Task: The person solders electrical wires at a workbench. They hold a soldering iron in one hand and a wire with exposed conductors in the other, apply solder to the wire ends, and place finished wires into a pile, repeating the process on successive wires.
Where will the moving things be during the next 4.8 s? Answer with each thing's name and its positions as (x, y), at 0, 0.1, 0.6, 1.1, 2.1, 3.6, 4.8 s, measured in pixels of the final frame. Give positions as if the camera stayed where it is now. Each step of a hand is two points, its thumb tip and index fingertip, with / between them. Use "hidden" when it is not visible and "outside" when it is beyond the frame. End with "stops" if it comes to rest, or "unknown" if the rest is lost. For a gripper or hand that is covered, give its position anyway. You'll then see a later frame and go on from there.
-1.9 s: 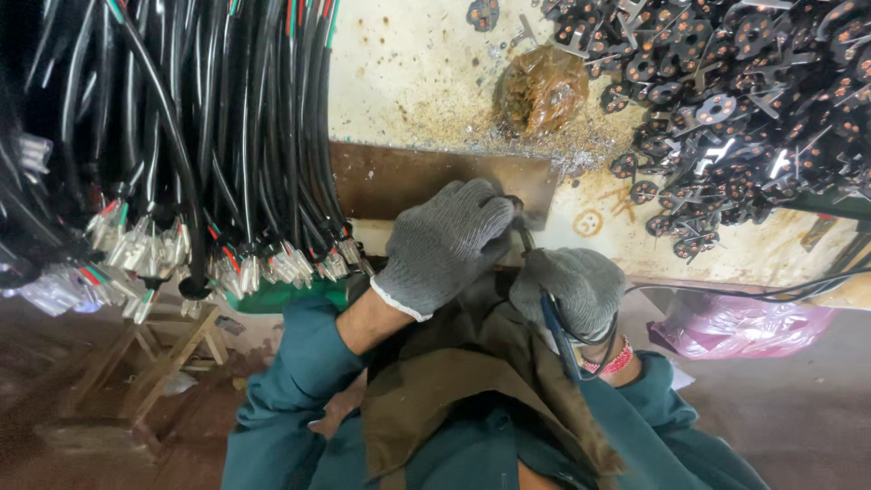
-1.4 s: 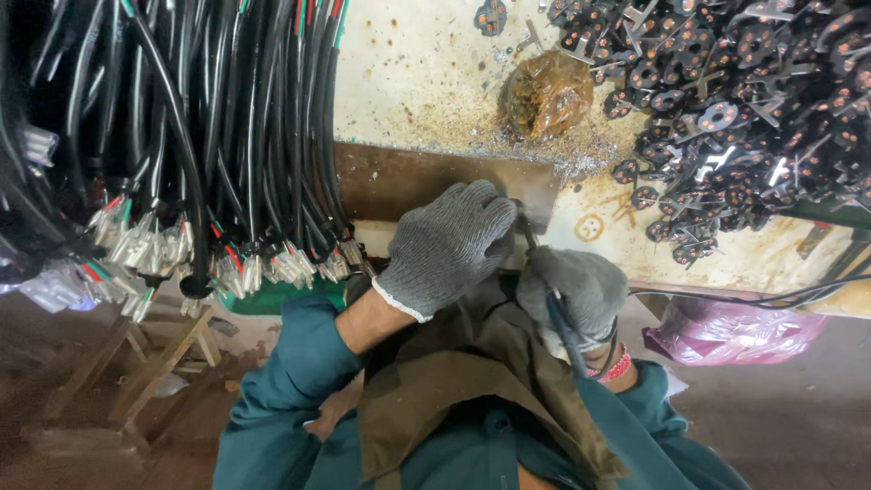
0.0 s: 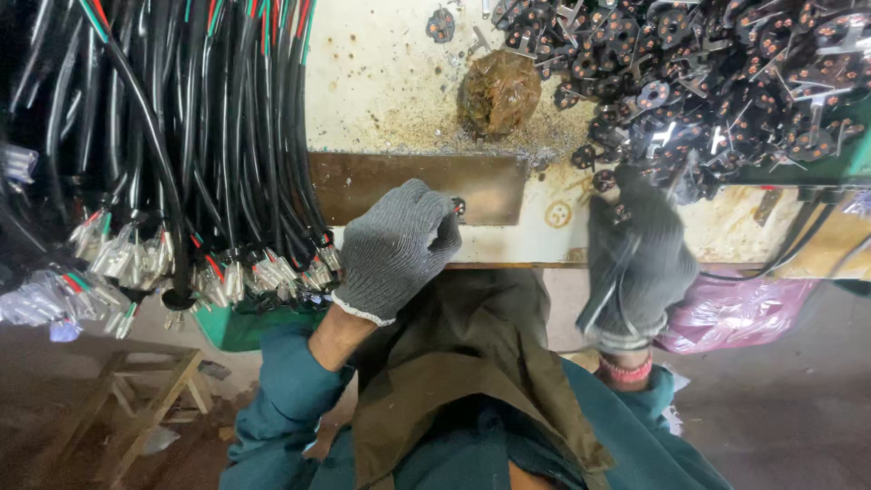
soldering iron with blue handle: (610, 279) (604, 281) (509, 268) (570, 259) (567, 243) (584, 253) (553, 272)
round black switch plate: (457, 207) (459, 205) (443, 202) (481, 219) hidden hidden hidden
black cable with colored wires: (444, 226) (444, 227) (429, 215) (471, 235) hidden hidden hidden
black cable with colored wires: hidden hidden hidden hidden hidden (459, 254) (443, 240)
left hand: (448, 217)/(447, 214) (447, 217)/(448, 212) (438, 218)/(428, 220) (475, 242)/(472, 223) (279, 161)/(206, 100) (456, 275)/(461, 253) (452, 255)/(453, 243)
right hand: (584, 204)/(604, 211) (569, 203)/(590, 198) (485, 239)/(489, 201) (558, 236)/(558, 219) (521, 196)/(521, 174) (519, 235)/(503, 230) (486, 269)/(501, 227)

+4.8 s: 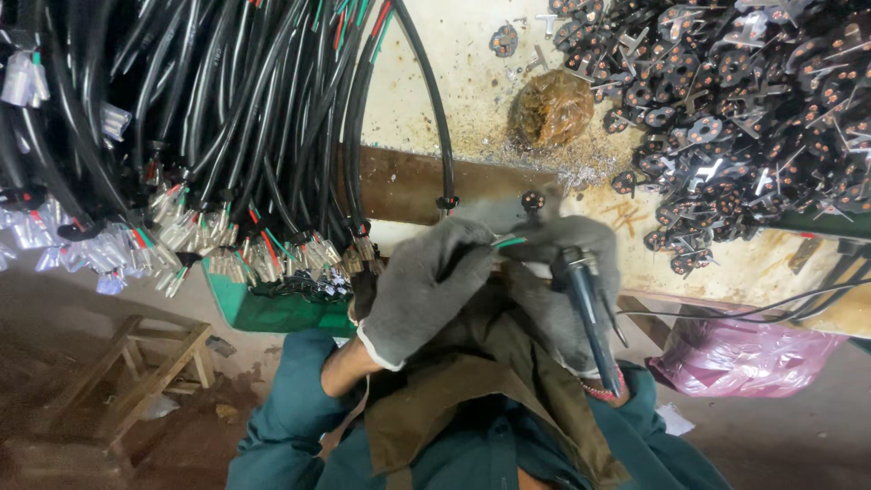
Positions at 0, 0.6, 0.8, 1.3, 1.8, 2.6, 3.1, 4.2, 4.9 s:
soldering iron with blue handle: (582, 293) (599, 285) (578, 271) (605, 275) (600, 282) (573, 306) (561, 309) (561, 309) (651, 351)
round black switch plate: (532, 201) (532, 201) (532, 201) (532, 201) (532, 201) (532, 201) (532, 201) hidden (514, 212)
black cable with colored wires: (479, 248) (468, 244) (451, 227) (484, 177) (484, 239) (492, 242) hidden hidden (491, 237)
left hand: (488, 263)/(490, 251) (488, 236)/(478, 228) (475, 215)/(463, 207) (509, 172)/(494, 170) (499, 229)/(491, 224) (504, 237)/(502, 218) (509, 243)/(511, 220) (507, 243)/(512, 218) (501, 236)/(504, 221)
right hand: (515, 281)/(536, 242) (540, 238)/(573, 228) (529, 228)/(573, 194) (569, 224)/(611, 210) (553, 261)/(575, 234) (529, 293)/(548, 267) (522, 290)/(544, 269) (532, 273)/(546, 262) (645, 298)/(646, 283)

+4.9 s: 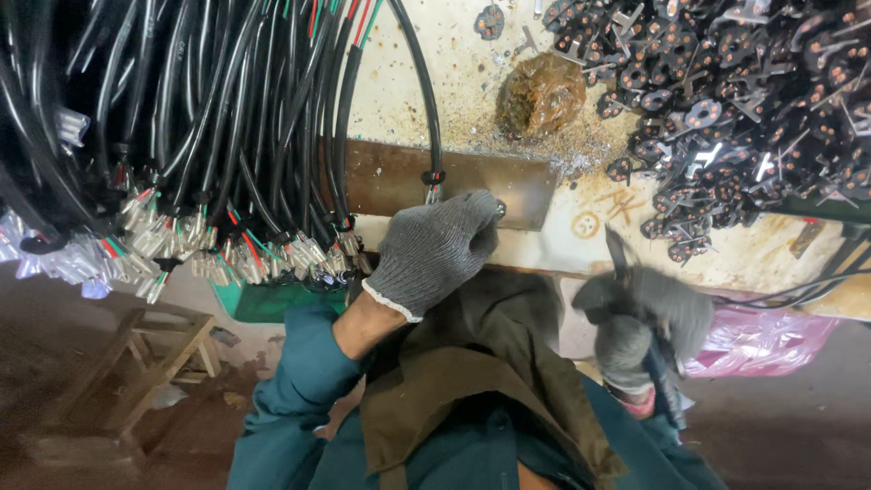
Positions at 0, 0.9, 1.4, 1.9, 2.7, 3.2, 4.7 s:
soldering iron with blue handle: (648, 340) (571, 283) (570, 288) (581, 275) (600, 269) (562, 270) (566, 263)
round black switch plate: (499, 208) (507, 211) (497, 204) (503, 207) (497, 47) (521, 206) (520, 210)
black cable with colored wires: (483, 229) (484, 228) (474, 227) (478, 230) (501, 90) (481, 240) (487, 229)
left hand: (493, 227)/(496, 212) (507, 227)/(478, 216) (490, 237)/(483, 219) (494, 242)/(489, 222) (516, 92)/(502, 83) (500, 249)/(494, 232) (502, 233)/(499, 200)
right hand: (642, 287)/(644, 271) (512, 251)/(520, 242) (527, 253)/(540, 247) (524, 235)/(526, 218) (548, 234)/(571, 220) (518, 241)/(526, 207) (515, 228)/(526, 199)

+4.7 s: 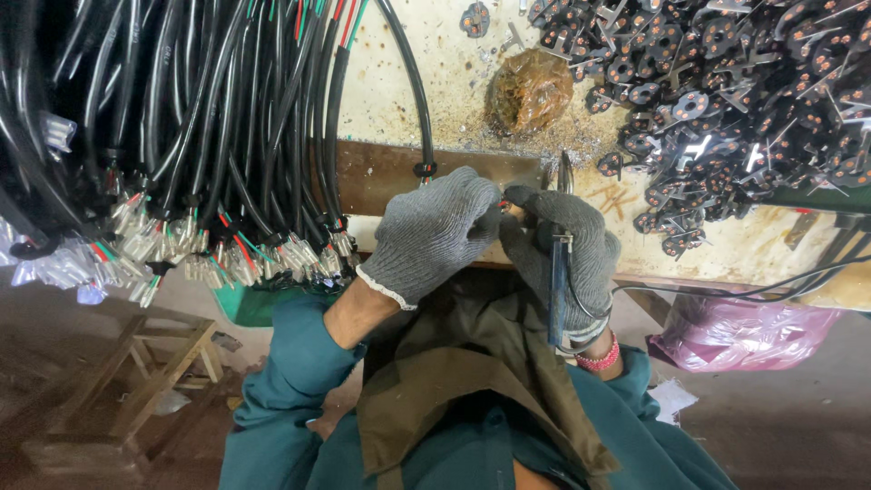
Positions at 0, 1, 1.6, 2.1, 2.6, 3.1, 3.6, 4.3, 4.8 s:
soldering iron with blue handle: (559, 259) (555, 298) (559, 296) (554, 295) (551, 293) (596, 268) (576, 200) (593, 221) (604, 273)
round black switch plate: (505, 204) (507, 202) (507, 203) (496, 200) (485, 197) (473, 193) (470, 179) (490, 197) (503, 209)
black cable with colored wires: (479, 226) hidden hidden hidden hidden (455, 213) hidden hidden hidden
left hand: (494, 230)/(490, 197) (497, 224)/(498, 206) (497, 226)/(494, 206) (497, 227)/(496, 206) (498, 232)/(496, 203) (460, 202)/(453, 202) (463, 184)/(456, 175) (464, 196)/(453, 183) (493, 216)/(492, 213)
right hand: (507, 224)/(517, 196) (526, 257)/(533, 259) (528, 251)/(539, 245) (525, 253)/(535, 255) (521, 286)/(535, 259) (552, 236)/(563, 217) (535, 174)/(548, 140) (553, 173)/(580, 148) (555, 233)/(585, 214)

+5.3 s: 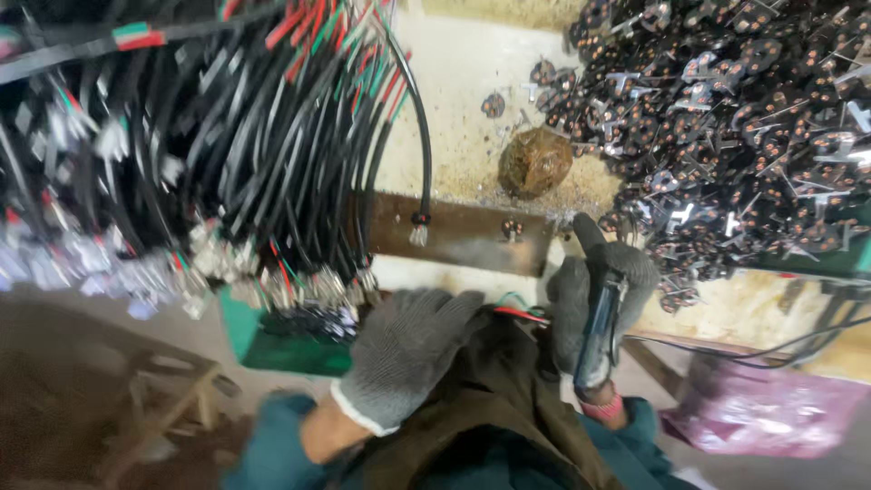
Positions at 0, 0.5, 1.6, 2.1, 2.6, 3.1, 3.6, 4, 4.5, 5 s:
soldering iron with blue handle: (606, 302) (599, 296) (581, 320) (571, 320) (597, 343) (589, 332) (572, 336) (599, 332) (585, 322) (580, 315)
round black switch plate: (512, 229) (512, 229) (512, 229) (512, 229) (512, 229) (512, 229) (512, 229) (512, 229) (512, 229) (532, 258)
black cable with colored wires: (421, 116) (404, 96) (471, 299) (480, 290) (482, 291) (476, 286) (474, 284) (488, 296) (477, 279) (494, 208)
left hand: (486, 306)/(492, 275) (432, 174)/(414, 145) (489, 302)/(484, 289) (495, 295)/(492, 290) (490, 294)/(492, 276) (490, 293)/(485, 276) (490, 288)/(487, 284) (501, 305)/(500, 293) (495, 277)/(489, 268) (522, 199)/(509, 197)
right hand: (568, 267)/(614, 257) (567, 257)/(606, 245) (523, 301)/(563, 276) (514, 289)/(512, 267) (523, 314)/(527, 295) (524, 293)/(529, 284) (524, 319)/(522, 298) (531, 302)/(543, 286) (532, 269)/(543, 271) (532, 273)/(578, 262)

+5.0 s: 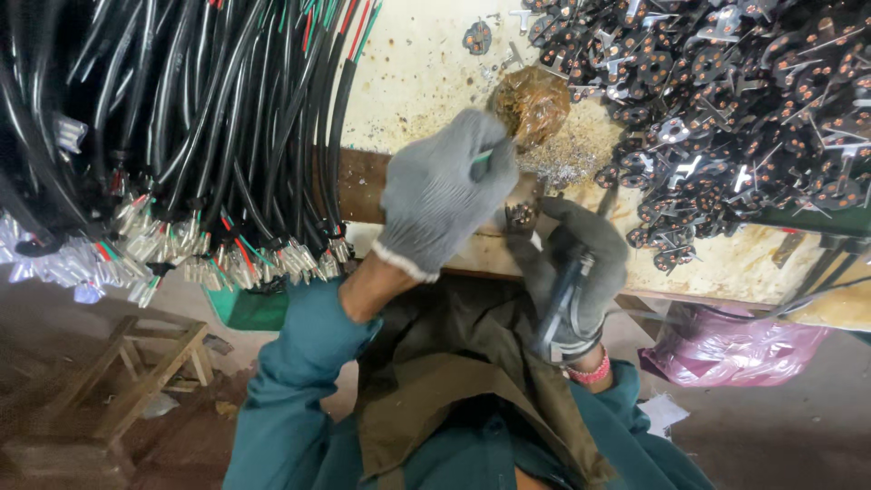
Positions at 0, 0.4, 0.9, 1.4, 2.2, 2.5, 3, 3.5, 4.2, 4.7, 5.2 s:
soldering iron with blue handle: (572, 275) (542, 269) (585, 278) (555, 296) (551, 296) (552, 298) (550, 296) (555, 291) (616, 309) (553, 297) (574, 286)
round black switch plate: (521, 215) (495, 208) (500, 205) (500, 205) (500, 205) (500, 205) (500, 205) (500, 205) (505, 218) (500, 210) (507, 211)
black cable with colored wires: (479, 163) (454, 222) (468, 228) (472, 228) (481, 239) hidden hidden hidden hidden (482, 230) (475, 237)
left hand: (510, 148)/(495, 147) (474, 216)/(465, 208) (489, 219)/(482, 202) (489, 222)/(484, 204) (494, 229)/(495, 204) (495, 234)/(497, 203) (494, 235)/(493, 215) (497, 235)/(493, 217) (497, 242)/(496, 226) (497, 221)/(486, 215) (498, 238)/(480, 224)
right hand: (520, 230)/(571, 218) (497, 232)/(518, 210) (513, 263)/(542, 232) (529, 262)/(531, 253) (524, 264)/(530, 251) (527, 266)/(530, 253) (518, 266)/(529, 250) (517, 263)/(538, 243) (549, 242)/(591, 225) (506, 264)/(525, 248) (512, 256)/(519, 240)

